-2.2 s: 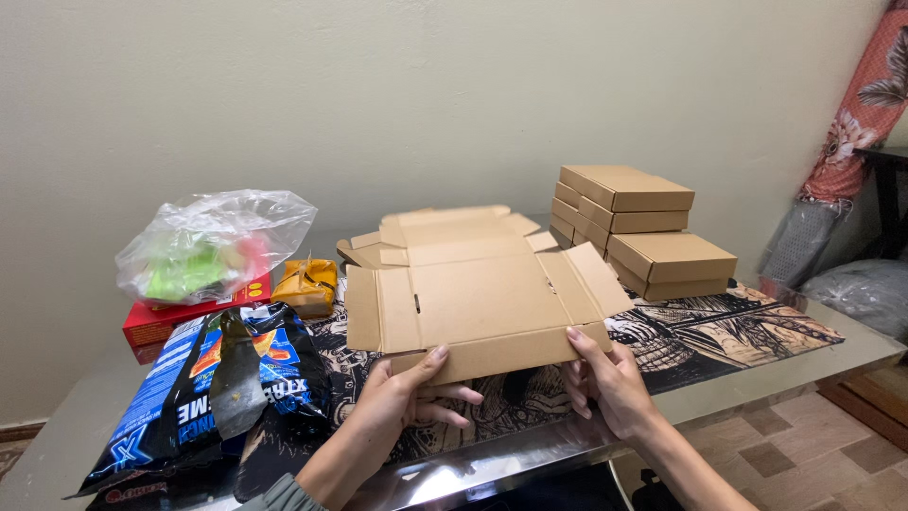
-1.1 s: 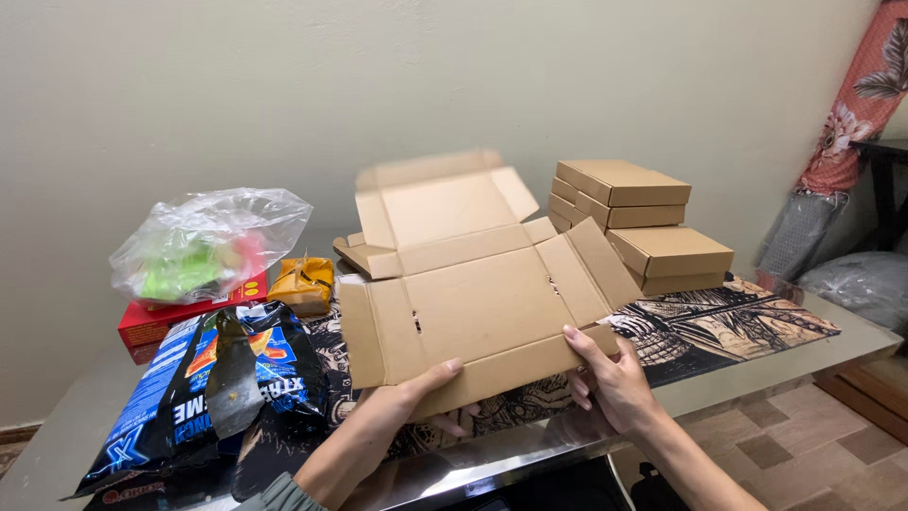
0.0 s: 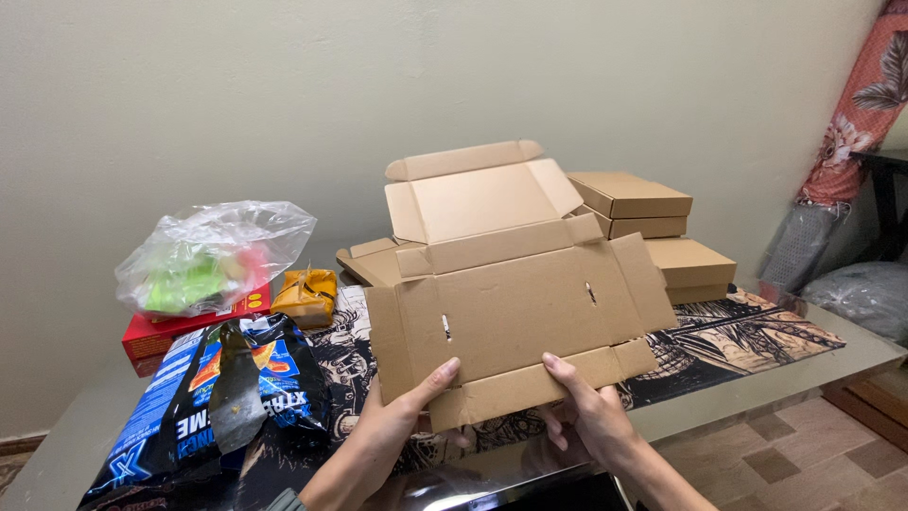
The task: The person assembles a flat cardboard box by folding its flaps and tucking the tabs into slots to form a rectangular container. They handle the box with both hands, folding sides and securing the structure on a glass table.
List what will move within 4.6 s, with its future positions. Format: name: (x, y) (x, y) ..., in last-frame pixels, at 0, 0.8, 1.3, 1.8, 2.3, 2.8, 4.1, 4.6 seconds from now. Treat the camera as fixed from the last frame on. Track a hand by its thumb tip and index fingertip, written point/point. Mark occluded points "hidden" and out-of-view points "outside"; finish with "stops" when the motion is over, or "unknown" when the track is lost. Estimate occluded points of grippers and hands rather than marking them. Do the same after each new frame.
flat brown cardboard box blank: (504, 270) (515, 275) (515, 284) (532, 271) (505, 270) (502, 268) (439, 291) (424, 296)
left hand: (457, 372)/(445, 353) (450, 366)/(456, 371) (467, 387)/(465, 401) (463, 384)/(465, 388) (454, 380)/(452, 389) (461, 382)/(468, 380) (465, 375)/(456, 360) (457, 374)/(450, 368)
right hand: (548, 365)/(554, 407) (550, 367)/(559, 395) (546, 364)/(569, 405) (557, 378)/(590, 422) (530, 378)/(529, 388) (559, 368)/(558, 368) (533, 395)/(532, 409) (533, 390)/(525, 408)

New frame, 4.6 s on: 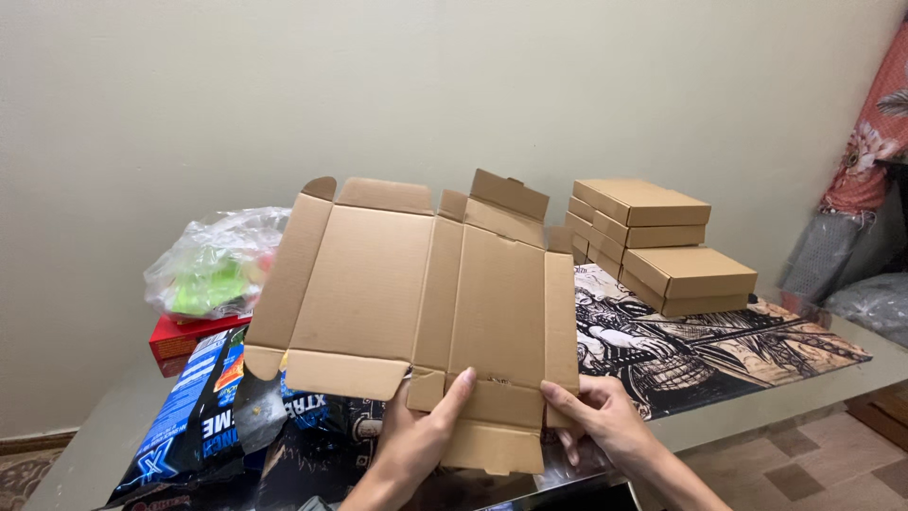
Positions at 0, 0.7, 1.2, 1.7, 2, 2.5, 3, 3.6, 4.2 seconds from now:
flat brown cardboard box blank: (440, 301) (479, 290) (531, 257) (488, 251) (487, 263) (464, 235) (446, 268) (466, 283) (496, 290)
left hand: (473, 379)/(466, 372) (465, 385)/(471, 352) (415, 356)/(487, 330) (434, 340)/(420, 329) (443, 343)/(452, 329) (454, 350)/(465, 346) (492, 396)/(487, 380) (488, 397)/(470, 374) (486, 388)/(483, 383)
right hand: (548, 396)/(540, 414) (588, 365)/(577, 359) (590, 347)/(604, 368) (577, 358)/(574, 375) (566, 373)/(570, 383) (546, 379)/(541, 381) (528, 394)/(520, 397) (538, 381)/(541, 403) (547, 388)/(543, 406)

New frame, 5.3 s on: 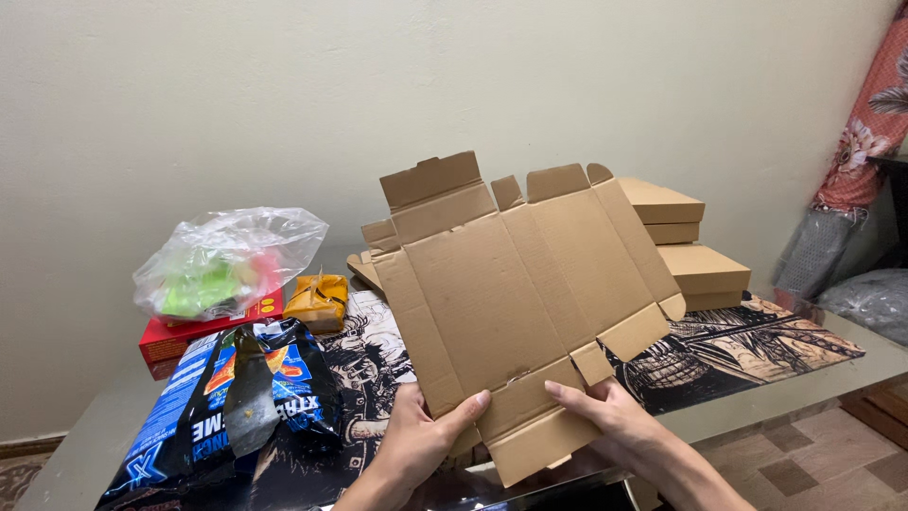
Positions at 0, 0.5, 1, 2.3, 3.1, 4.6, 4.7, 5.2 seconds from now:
flat brown cardboard box blank: (525, 291) (516, 299) (543, 298) (524, 321) (536, 314) (506, 306) stops
left hand: (486, 402)/(487, 379) (489, 402)/(485, 378) (480, 392)/(481, 381) (488, 401)/(483, 383) (491, 400)/(486, 382) (479, 390)/(474, 374) (475, 388)/(470, 376) (465, 383)/(457, 367)
right hand: (550, 392)/(536, 390) (540, 394)/(527, 379) (537, 395)/(533, 393) (534, 391)/(531, 382) (536, 392)/(531, 385) (563, 367)/(556, 368) (558, 371)/(560, 371) (581, 358)/(577, 356)

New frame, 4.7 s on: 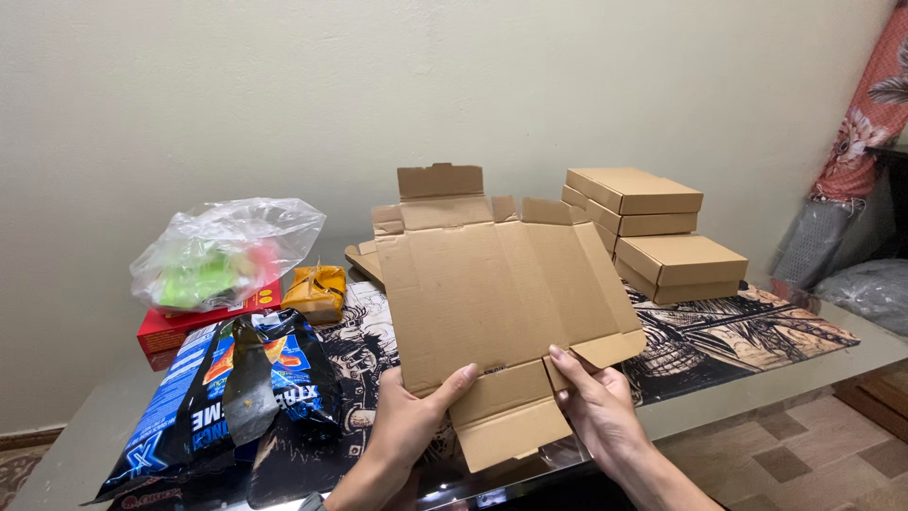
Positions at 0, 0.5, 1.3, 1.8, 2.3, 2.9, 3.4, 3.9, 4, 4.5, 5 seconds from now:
flat brown cardboard box blank: (504, 295) (499, 294) (461, 276) (425, 308) (406, 306) (417, 268) (419, 278) (442, 278) (444, 277) (441, 232) (484, 256)
left hand: (473, 376)/(468, 364) (463, 371)/(455, 355) (532, 419)/(525, 361) (504, 412)/(515, 403) (469, 382)/(460, 372) (450, 357)/(451, 346) (463, 365)/(455, 350) (479, 371)/(476, 382) (476, 371)/(474, 384) (506, 390)/(488, 357) (497, 387)/(491, 370)
right hand: (555, 359)/(557, 359) (579, 346)/(575, 345) (544, 361)/(513, 366) (510, 394)/(515, 405) (533, 374)/(541, 382) (535, 373)/(537, 384) (530, 382)/(545, 401) (511, 409)/(516, 410) (507, 414)/(521, 439) (506, 425)/(524, 444) (553, 371)/(563, 367)

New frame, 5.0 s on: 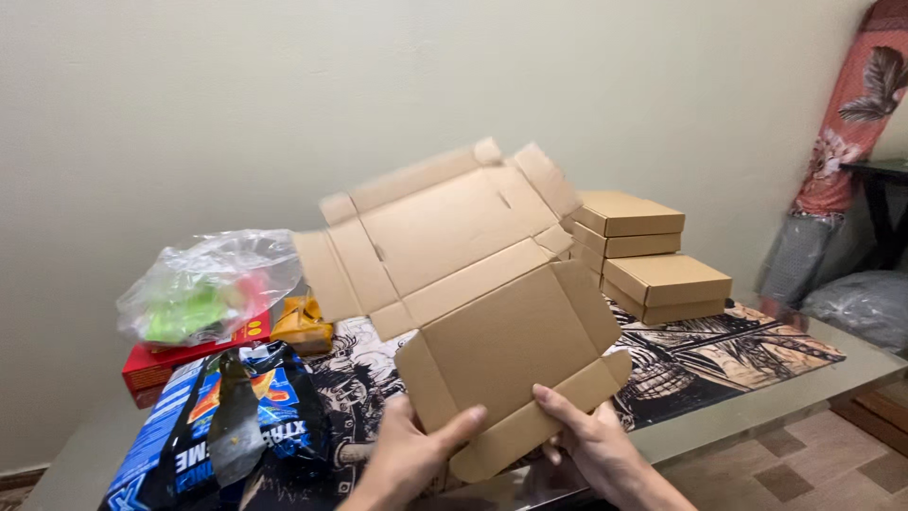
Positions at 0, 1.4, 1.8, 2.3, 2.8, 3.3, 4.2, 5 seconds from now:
flat brown cardboard box blank: (468, 284) (475, 294) (468, 290) (476, 289) (468, 297) (473, 302) (484, 309) (507, 302)
left hand: (482, 417)/(477, 399) (448, 381)/(444, 384) (472, 385)/(449, 366) (454, 389)/(428, 365) (464, 396)/(457, 375) (485, 427)/(474, 398) (488, 444)/(472, 403) (470, 407)/(462, 399)
right hand: (539, 398)/(549, 393) (547, 382)/(548, 404) (546, 383)/(541, 406) (531, 404)/(523, 421) (530, 407)/(523, 410) (521, 420)/(520, 437) (550, 382)/(544, 388) (550, 383)/(561, 392)

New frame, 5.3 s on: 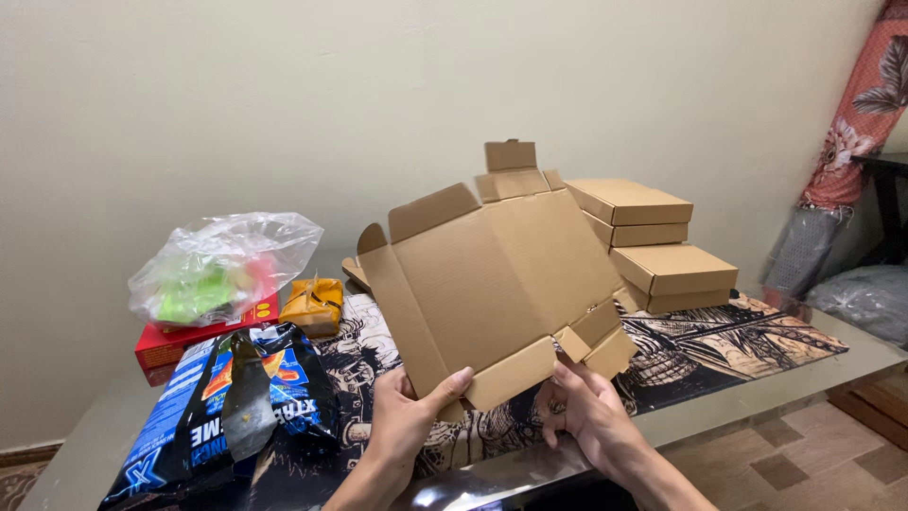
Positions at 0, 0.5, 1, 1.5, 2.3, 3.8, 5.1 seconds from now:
flat brown cardboard box blank: (508, 277) (498, 273) (492, 258) (485, 278) (454, 297) (424, 301) (456, 365)
left hand: (469, 380)/(462, 370) (454, 371)/(441, 361) (432, 360)/(426, 348) (457, 376)/(456, 367) (482, 389)/(494, 400) (457, 373)/(449, 358) (403, 500)/(425, 477)
right hand: (555, 372)/(542, 376) (592, 365)/(566, 359) (575, 365)/(574, 365) (568, 367)/(579, 356) (544, 395)/(534, 388) (554, 385)/(536, 384) (317, 398)/(310, 361)

